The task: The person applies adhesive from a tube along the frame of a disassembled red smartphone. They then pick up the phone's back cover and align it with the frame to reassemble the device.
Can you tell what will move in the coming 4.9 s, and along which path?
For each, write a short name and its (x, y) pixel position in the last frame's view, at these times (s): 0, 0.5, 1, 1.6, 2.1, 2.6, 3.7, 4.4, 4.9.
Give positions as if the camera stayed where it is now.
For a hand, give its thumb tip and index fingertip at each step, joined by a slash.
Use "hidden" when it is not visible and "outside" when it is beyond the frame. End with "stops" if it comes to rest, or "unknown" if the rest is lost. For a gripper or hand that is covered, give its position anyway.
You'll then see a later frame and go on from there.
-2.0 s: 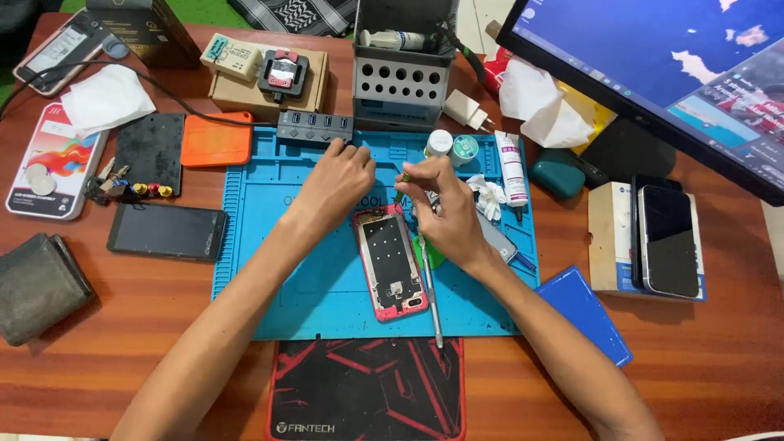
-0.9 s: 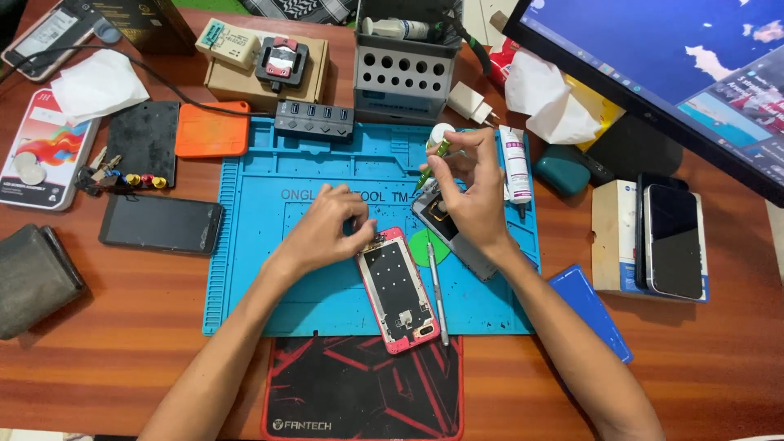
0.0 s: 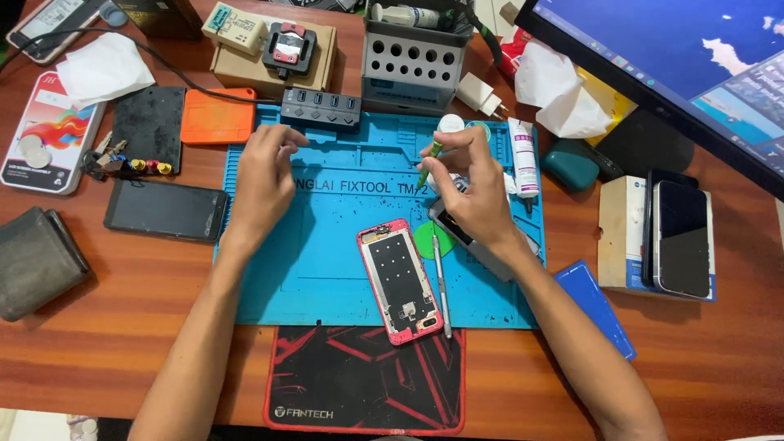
green precision screwdriver: (428, 165) (425, 168) (418, 174) (419, 173) (421, 172) (420, 174) (420, 177) (422, 179) (426, 186)
left hand: (286, 153)/(306, 143) (358, 193)/(353, 195) (360, 192)/(355, 196) (347, 193)/(343, 198) (364, 199)/(354, 200) (335, 184)/(342, 186) (346, 194)/(343, 192) (365, 199)/(363, 194) (375, 201)/(368, 184)
right hand: (429, 162)/(438, 136) (427, 161)/(440, 137) (420, 170)/(435, 142) (421, 171)/(436, 143) (422, 170)/(436, 143) (421, 171)/(437, 142) (421, 175)/(433, 147) (424, 177)/(436, 148) (436, 187)/(466, 166)

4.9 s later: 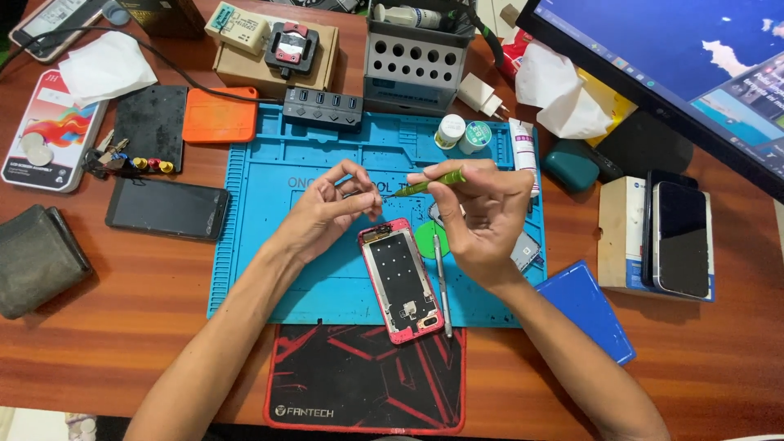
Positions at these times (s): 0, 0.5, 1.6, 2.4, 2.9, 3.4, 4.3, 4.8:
green precision screwdriver: (426, 185) (423, 186) (406, 196) (410, 204) (409, 208) (396, 209) (402, 206) hidden
left hand: (375, 200)/(368, 183) (375, 204)/(367, 185) (370, 225)/(402, 191) (364, 220)/(394, 187) (354, 166)/(355, 164) (377, 147)/(379, 151) (354, 184)/(350, 180) (345, 182)/(350, 183)
right hand: (436, 186)/(467, 165) (433, 187)/(463, 163) (404, 197)/(410, 179) (400, 218)/(413, 202) (402, 213)/(414, 200) (389, 211)/(390, 201) (395, 209)/(406, 199) (391, 328)/(371, 246)

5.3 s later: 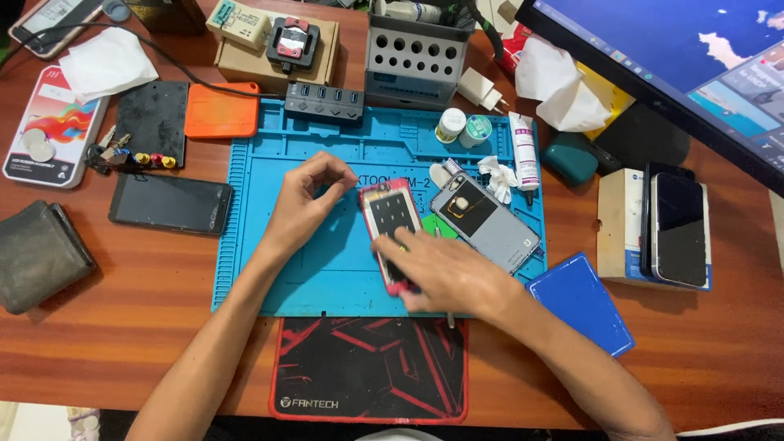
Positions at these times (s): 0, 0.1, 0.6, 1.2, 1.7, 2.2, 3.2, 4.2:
green precision screwdriver: hidden hidden (429, 178) (421, 191) (416, 178) (366, 167) (366, 172) hidden
left hand: (347, 181)/(354, 181) (350, 184)/(356, 185) (370, 199)/(368, 182) (369, 202)/(367, 185) (373, 200)/(370, 174) (326, 204)/(360, 158) (336, 199)/(363, 158) (346, 187)/(359, 154)
right hand: (405, 296)/(375, 242) (403, 292)/(390, 225) (413, 186)/(417, 169) (412, 193)/(420, 184) (411, 185)/(443, 148) (366, 172)/(373, 153) (367, 179)/(374, 160) (345, 169)/(349, 145)

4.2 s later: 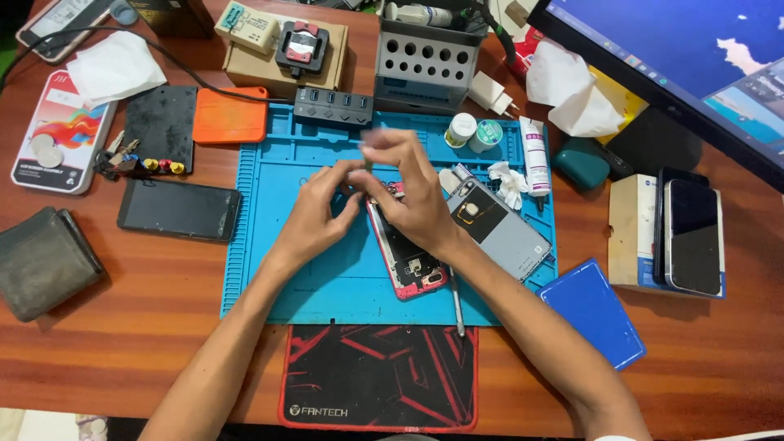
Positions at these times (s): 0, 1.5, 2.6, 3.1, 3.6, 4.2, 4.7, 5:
green precision screwdriver: hidden (453, 138) (412, 159) (417, 202) (412, 195) (442, 189) (432, 199) (434, 198)
left hand: (356, 194)/(370, 161) (347, 206)/(373, 176) (358, 192)/(373, 178) (387, 209)/(389, 209) (374, 196)/(378, 197) (380, 203)/(382, 197) (378, 206)/(382, 205) (379, 206)/(381, 204)
right hand: (357, 177)/(362, 153) (450, 126)/(455, 95) (408, 169)/(411, 156) (391, 208)/(386, 208) (416, 197)/(387, 212) (438, 189)/(442, 182) (429, 198)/(433, 190) (427, 197)/(431, 188)

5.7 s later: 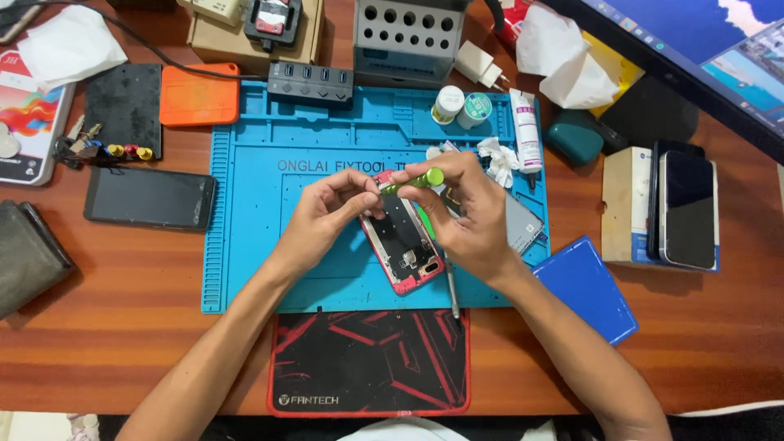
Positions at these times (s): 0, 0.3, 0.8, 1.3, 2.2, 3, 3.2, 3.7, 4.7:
red smartphone frame: (399, 235) (395, 235) (396, 233) (397, 232) (398, 235) (395, 232) (400, 234) (398, 241) (367, 251)
green precision screwdriver: (414, 183) (448, 208) (458, 262) (453, 264) (442, 271) (517, 217) (536, 204) (571, 179) hidden
white and purple adhesive tube: (526, 132) (526, 132) (526, 132) (526, 132) (526, 132) (526, 132) (526, 132) (526, 132) (552, 133)
small black tube cap: (532, 180) (532, 180) (532, 180) (532, 180) (532, 180) (532, 180) (532, 180) (532, 180) (573, 177)
left hand: (379, 197)/(381, 195) (391, 214)/(400, 208) (378, 264)/(424, 273) (380, 269)/(425, 274) (380, 222)/(409, 209) (384, 206)/(386, 175) (391, 219)/(394, 182) (413, 266)/(416, 209) (397, 267)/(362, 206)
right hand: (406, 185)/(411, 170) (438, 208)/(442, 194) (454, 267)/(472, 256) (450, 265)/(465, 256) (434, 279)/(458, 265) (424, 276)/(428, 272) (530, 197)/(509, 187) (558, 180)/(555, 183) (549, 156)/(570, 155)

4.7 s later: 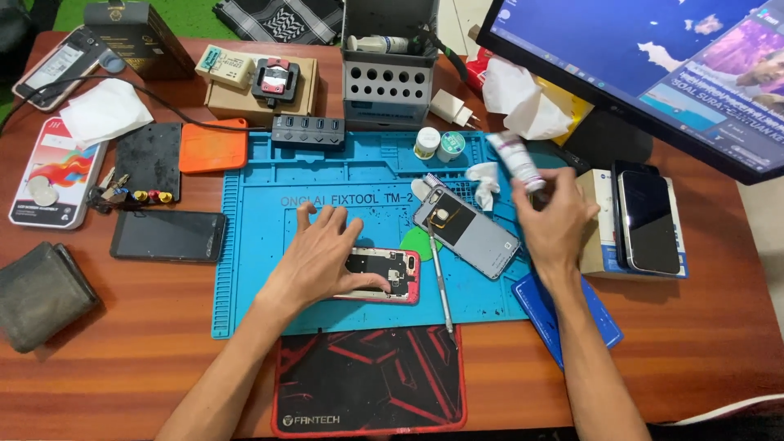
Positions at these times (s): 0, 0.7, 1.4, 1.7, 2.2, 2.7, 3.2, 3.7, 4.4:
white and purple adhesive tube: (517, 162) (412, 256) (406, 250) (395, 237) (412, 247) (399, 250) (398, 251) (447, 228) (483, 229)
small black tube cap: (539, 198) (384, 255) hidden hidden hidden hidden hidden hidden (326, 203)
left hand: (389, 288)/(356, 234) (394, 266)/(397, 250) (379, 242)/(366, 259) (363, 220)/(353, 253) (387, 242)/(386, 253) (371, 232)/(342, 276) (377, 227)/(358, 256) (330, 194)/(321, 203) (327, 313)/(318, 254)
right hand: (518, 182)/(537, 180) (403, 267)/(405, 228) (401, 269)/(401, 231) (400, 252)/(404, 224) (410, 251)/(414, 227) (397, 262)/(401, 236) (390, 266)/(400, 235) (433, 236)/(448, 216) (499, 220)/(486, 195)

